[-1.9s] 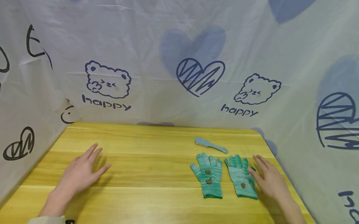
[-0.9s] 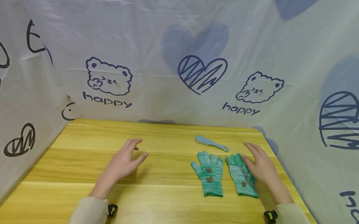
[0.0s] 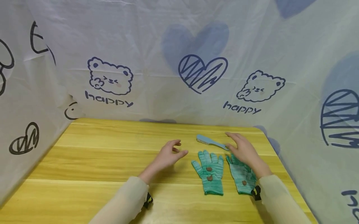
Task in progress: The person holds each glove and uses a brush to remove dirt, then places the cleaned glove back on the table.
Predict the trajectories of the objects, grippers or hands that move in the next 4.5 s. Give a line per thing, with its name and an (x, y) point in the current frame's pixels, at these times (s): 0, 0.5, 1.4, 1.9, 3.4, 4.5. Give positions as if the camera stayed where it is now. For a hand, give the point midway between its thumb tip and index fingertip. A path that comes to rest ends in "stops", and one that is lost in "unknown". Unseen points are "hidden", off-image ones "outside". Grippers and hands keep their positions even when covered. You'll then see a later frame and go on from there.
green knit glove: (210, 172) (210, 172) (210, 172) (205, 170) (197, 163) (190, 162)
brown dirt clump: (210, 178) (210, 178) (209, 178) (201, 175) (193, 166) (186, 164)
brown dirt clump: (209, 169) (209, 169) (210, 169) (204, 167) (197, 160) (191, 158)
left hand: (183, 144) (196, 157) (201, 166) (196, 161) (185, 149) (182, 153)
right hand: (222, 137) (213, 143) (212, 142) (211, 141) (213, 140) (216, 139)

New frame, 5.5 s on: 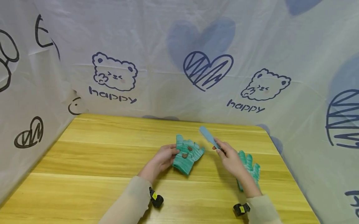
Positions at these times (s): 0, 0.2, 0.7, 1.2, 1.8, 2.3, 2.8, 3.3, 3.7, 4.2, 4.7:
green knit glove: (187, 154) (185, 151) (178, 145) (175, 146) (177, 149) (178, 151) stops
light blue brush: (212, 140) (210, 140) (203, 137) (194, 136) (192, 141) (191, 145) (191, 146) (193, 145) stops
brown dirt clump: (185, 156) (183, 153) (176, 147) (173, 146) (176, 149) (177, 151) stops
brown dirt clump: (190, 148) (188, 145) (180, 138) (176, 137) (177, 138) hidden hidden hidden hidden hidden hidden
left hand: (179, 146) (177, 144) (170, 138) (167, 140) (168, 143) stops
right hand: (213, 141) (211, 141) (203, 138) (196, 138) (195, 142) (194, 145) (194, 146) (196, 145) stops

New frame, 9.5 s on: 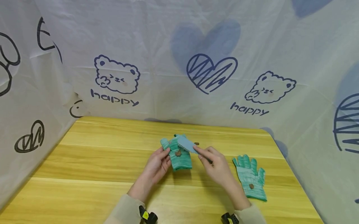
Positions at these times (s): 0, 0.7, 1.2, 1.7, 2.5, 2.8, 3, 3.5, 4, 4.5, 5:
green knit glove: (179, 153) (178, 151) (178, 151) (177, 151) (177, 151) (177, 151) (177, 150) (177, 151) (176, 149) (174, 147) (174, 146)
light blue brush: (192, 148) (190, 152) (195, 147) (190, 150) (193, 149) (198, 147) (202, 144) (190, 152) (194, 150) (199, 147) (195, 149)
brown dirt clump: (178, 153) (178, 153) (181, 149) (182, 150) (182, 151) (188, 149) (189, 168) (192, 177) stops
right hand: (194, 149) (191, 152) (196, 149) (192, 151) (194, 150) (198, 148) (201, 146) (192, 153) (196, 151) (199, 148) (196, 150)

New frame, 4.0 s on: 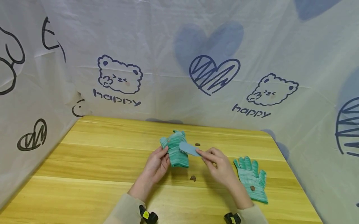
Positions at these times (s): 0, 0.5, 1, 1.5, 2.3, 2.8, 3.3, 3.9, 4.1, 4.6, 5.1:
light blue brush: (196, 151) (200, 148) (197, 150) (200, 148) (191, 153) (202, 145) (193, 150) (194, 150) (195, 149) (198, 148) (200, 147)
right hand: (197, 152) (200, 149) (198, 151) (199, 149) (192, 153) (202, 147) (193, 151) (195, 151) (196, 150) (198, 149) (200, 148)

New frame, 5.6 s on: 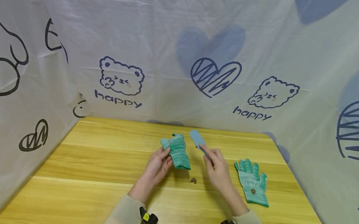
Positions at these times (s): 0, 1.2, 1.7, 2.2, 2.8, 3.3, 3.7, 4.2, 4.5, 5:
green knit glove: (178, 152) (181, 158) (183, 156) (193, 159) (204, 153) (199, 155) (191, 153) (187, 151) (185, 151) (180, 150)
light blue brush: (202, 144) (188, 155) (188, 154) (198, 147) (214, 141) (208, 143) (203, 145) (199, 148) (204, 147) (193, 150)
left hand: (171, 144) (176, 149) (178, 149) (182, 151) (187, 156) (193, 163) (187, 156) (183, 155) (177, 152) (175, 149)
right hand: (200, 149) (182, 166) (186, 164) (197, 154) (212, 147) (208, 149) (201, 152) (197, 155) (200, 154) (194, 152)

